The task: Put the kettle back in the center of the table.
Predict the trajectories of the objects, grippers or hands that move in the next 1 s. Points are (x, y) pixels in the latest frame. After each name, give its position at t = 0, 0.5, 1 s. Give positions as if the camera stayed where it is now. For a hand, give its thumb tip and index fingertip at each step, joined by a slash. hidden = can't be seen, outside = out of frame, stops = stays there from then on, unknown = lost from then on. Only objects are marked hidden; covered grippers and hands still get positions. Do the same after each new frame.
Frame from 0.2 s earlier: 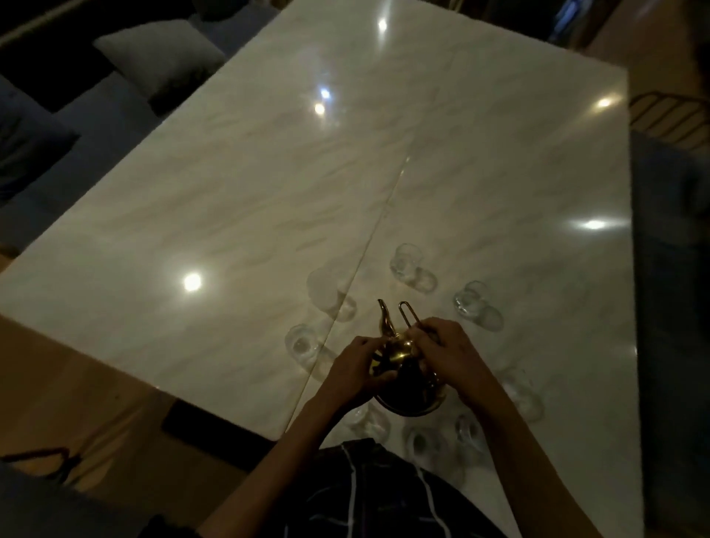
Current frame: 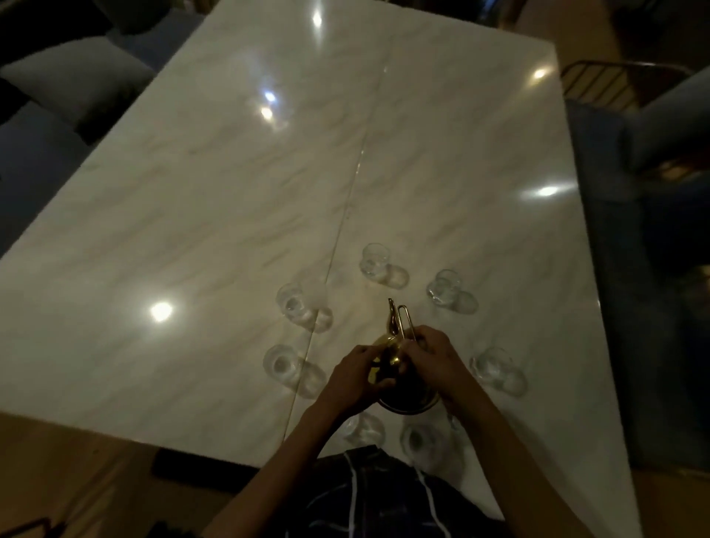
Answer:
gold metal kettle: (404, 372) (390, 353) (388, 339)
left hand: (393, 380)/(387, 343) (387, 378)/(388, 331) (380, 371)/(387, 321)
right hand: (403, 343)/(398, 341) (399, 330)/(396, 331) (399, 315)/(398, 324)

